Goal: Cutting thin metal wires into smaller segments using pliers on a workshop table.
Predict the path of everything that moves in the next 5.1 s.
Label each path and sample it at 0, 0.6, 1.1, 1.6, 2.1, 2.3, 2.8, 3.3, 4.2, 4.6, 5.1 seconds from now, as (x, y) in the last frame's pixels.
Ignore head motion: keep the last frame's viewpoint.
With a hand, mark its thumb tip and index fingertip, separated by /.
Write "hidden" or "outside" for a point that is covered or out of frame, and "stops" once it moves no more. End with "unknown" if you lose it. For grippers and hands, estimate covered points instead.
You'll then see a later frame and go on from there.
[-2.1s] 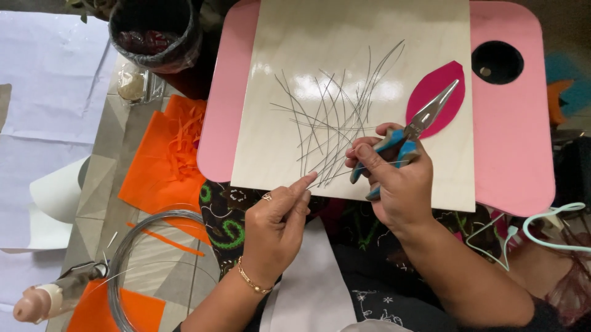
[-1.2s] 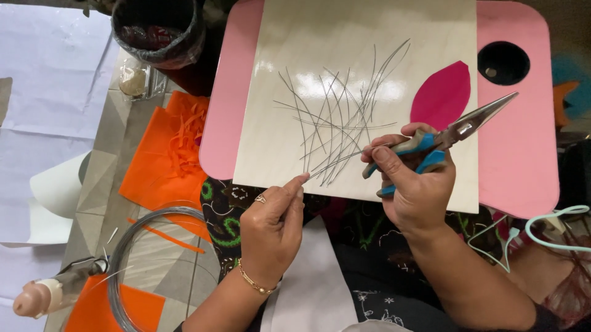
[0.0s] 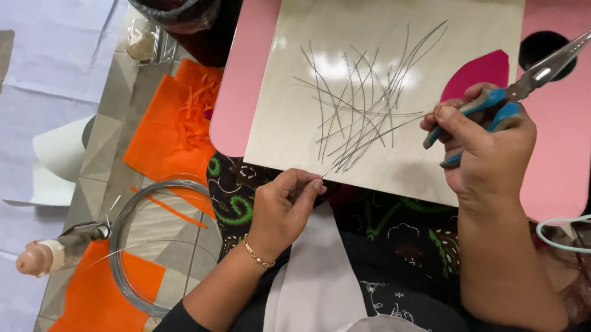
blue-handled needle-nose pliers: (513, 93) (503, 89) (477, 53) (474, 52) (377, 168) (358, 174) (344, 181) (338, 183) (348, 180) (350, 181) (361, 172)
long thin metal wire: (320, 179) (315, 177) (311, 155) (302, 135) (293, 134) (298, 142) (300, 148) (318, 162) (334, 174) (335, 175) (336, 180)
cut metal wire segment: (388, 133) (382, 134) (379, 111) hidden hidden hidden hidden hidden hidden hidden hidden
left hand: (318, 183)/(319, 183) (313, 179)/(314, 184) (309, 156)/(313, 159) (303, 137)/(305, 138) (291, 137)/(293, 139) (295, 144)/(300, 146) (297, 151)/(301, 152) (312, 164)/(313, 167) (329, 176)/(329, 177) (332, 175)/(330, 177) (338, 180)/(340, 181)
right hand: (442, 105)/(462, 98) (434, 101)/(455, 95) (417, 72)/(437, 64) (452, 64)/(456, 57) (367, 191)/(359, 175) (347, 192)/(352, 192) (326, 202)/(325, 200) (320, 202)/(321, 200) (336, 209)/(348, 176) (342, 205)/(353, 179) (342, 202)/(354, 179)

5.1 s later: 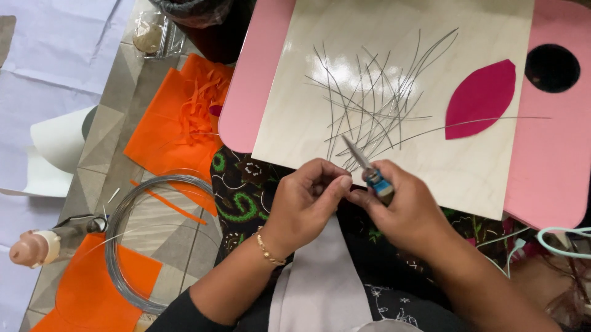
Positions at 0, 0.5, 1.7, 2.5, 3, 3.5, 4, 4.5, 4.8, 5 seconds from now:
blue-handled needle-nose pliers: (369, 172) (407, 141) (373, 233) (351, 243) (468, 135) (477, 140) (452, 151) (462, 149) (469, 147) (473, 140)
long thin metal wire: (347, 178) (319, 198) (325, 182) (352, 201) stops
cut metal wire segment: (452, 125) (506, 101) (406, 164) (375, 172) (381, 154) (385, 163) (371, 175) (375, 175) (377, 173) (379, 171)
left hand: (350, 177)/(351, 179) (315, 202)/(333, 203) (330, 184)/(341, 191) (357, 205)/(364, 209) (345, 209)/(358, 211) (345, 204)/(358, 200) (345, 205)/(359, 190) (347, 206)/(363, 194) (348, 207)/(362, 195) (350, 206)/(361, 199)
right hand: (350, 201)/(362, 178) (377, 159)/(410, 161) (376, 251)/(384, 253) (355, 264)/(347, 241) (410, 150)/(428, 137) (412, 148)/(428, 142) (389, 160)/(404, 156) (396, 156)/(413, 152) (402, 154)/(418, 148) (407, 147)/(419, 143)

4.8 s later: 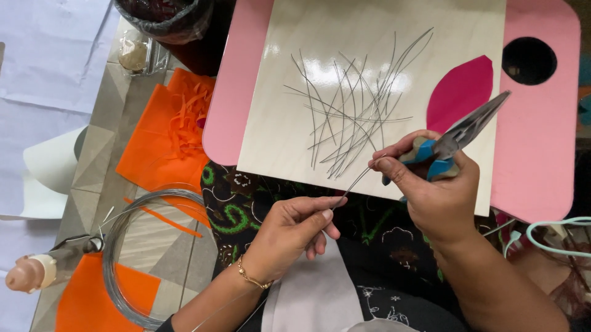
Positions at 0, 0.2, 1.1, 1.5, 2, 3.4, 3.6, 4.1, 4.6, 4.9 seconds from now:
blue-handled needle-nose pliers: (441, 148) (445, 141) (454, 90) (459, 87) (459, 84) (460, 69) (462, 64) (350, 195) (337, 200) (332, 207)
long thin metal wire: (331, 209) (332, 210) (314, 216) (313, 214) (311, 214) (300, 183) (297, 177) (303, 184) (301, 193) (318, 205)
cut metal wire segment: (360, 176) (362, 175) (362, 168) (361, 171) (361, 168) (371, 135) (368, 133) hidden hidden hidden
left hand: (331, 213)/(345, 199) (333, 212)/(344, 204) (315, 217)/(316, 224) (315, 215)/(313, 221) (312, 217)/(309, 222) (302, 185)/(294, 191) (298, 179)/(292, 185) (304, 185)/(300, 192) (301, 193)/(302, 195) (318, 203)/(315, 212)
right hand: (379, 158)/(394, 152) (383, 151)/(394, 147) (400, 111)/(416, 105) (403, 107)/(421, 101) (403, 106)/(419, 99) (406, 91)/(425, 86) (422, 74)/(433, 75) (346, 217)/(341, 207) (331, 228)/(339, 213) (331, 234)/(324, 199)

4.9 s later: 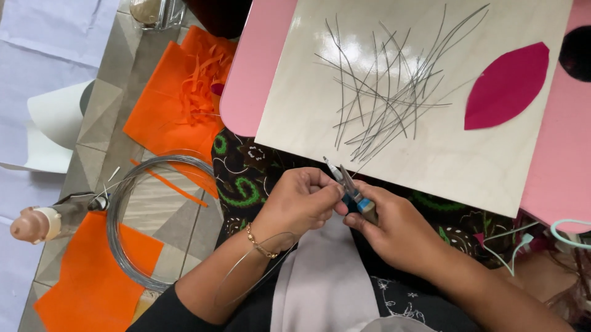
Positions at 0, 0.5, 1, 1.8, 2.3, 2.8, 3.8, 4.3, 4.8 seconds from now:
blue-handled needle-nose pliers: (352, 192) (355, 195) (360, 195) (481, 111) (574, 48) (483, 95) (358, 154) (333, 193) (366, 183)
long thin metal wire: (340, 188) (342, 189) (348, 191) (286, 165) (267, 191) (225, 205) (324, 173) (326, 200) (325, 161)
cut metal wire segment: hidden hidden hidden (564, 60) (538, 53) (551, 19) (417, 66) (401, 109) (382, 117)
left hand: (341, 186)/(336, 195) (341, 188)/(334, 195) (350, 194)/(348, 195) (278, 172)/(296, 186) (242, 199)/(265, 194) (216, 214)/(230, 208) (315, 202)/(328, 174) (272, 117)/(326, 116) (315, 101)/(340, 88)
right hand: (348, 220)/(344, 183) (359, 218)/(354, 184) (344, 219)/(354, 199) (454, 130)/(460, 123) (535, 61)/(572, 83) (456, 123)/(464, 127) (344, 173)/(355, 166) (324, 215)/(337, 205) (362, 205)/(373, 198)

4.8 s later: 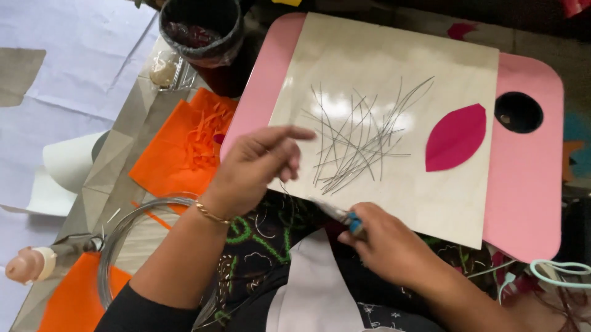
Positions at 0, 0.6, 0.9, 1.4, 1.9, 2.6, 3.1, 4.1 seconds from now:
blue-handled needle-nose pliers: (345, 218) (450, 159) (454, 155) (454, 152) (466, 153) (478, 154) (471, 137) (465, 123)
long thin metal wire: (309, 198) (324, 192) (333, 194) (334, 200) (332, 201) (336, 201) (326, 206) (311, 201)
cut metal wire segment: (356, 161) (366, 162) (371, 167) (370, 178) (373, 178) (375, 178) (365, 176) (361, 161)
left hand: (294, 147)/(313, 137) (321, 200)/(337, 174) (330, 205)/(343, 185) (331, 213)/(341, 189) (327, 211)/(338, 189) (332, 210)/(344, 195) (326, 208)/(325, 215) (311, 202)/(312, 204)
right hand: (343, 237)/(352, 231) (381, 157)/(403, 155) (388, 158)/(409, 153) (399, 161)/(411, 152) (412, 158)/(423, 152) (415, 158)/(430, 150) (415, 142)/(428, 133) (416, 129)/(431, 125)

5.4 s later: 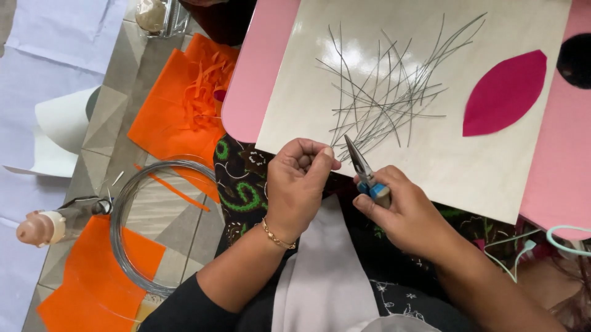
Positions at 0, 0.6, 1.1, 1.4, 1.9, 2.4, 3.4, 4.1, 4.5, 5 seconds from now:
blue-handled needle-nose pliers: (368, 179) (364, 182) (362, 182) (360, 182) (361, 179) (362, 180) (408, 152) (456, 118) (369, 229) (355, 227)
long thin metal wire: (330, 148) (321, 151) (322, 152) (334, 162) (348, 170) (349, 173) (342, 198) (296, 197) (326, 196) (351, 204)
cut metal wire segment: hidden hidden hidden hidden hidden hidden (483, 95) (509, 74) (377, 173) (372, 163)
left hand: (329, 152)/(330, 154) (320, 154)/(323, 157) (322, 156)/(325, 159) (336, 167)/(339, 170) (347, 173)/(348, 174) (346, 175)/(347, 178) (337, 203)/(352, 200) (290, 203)/(305, 213) (326, 198)/(340, 191) (351, 211)/(355, 200)
right hand: (354, 195)/(362, 190) (347, 200)/(358, 204) (344, 201)/(349, 201) (341, 205)/(340, 186) (347, 209)/(355, 185) (352, 202)/(367, 167) (376, 171)/(402, 174) (445, 125)/(451, 121) (384, 235)/(381, 233) (379, 224)/(380, 223)

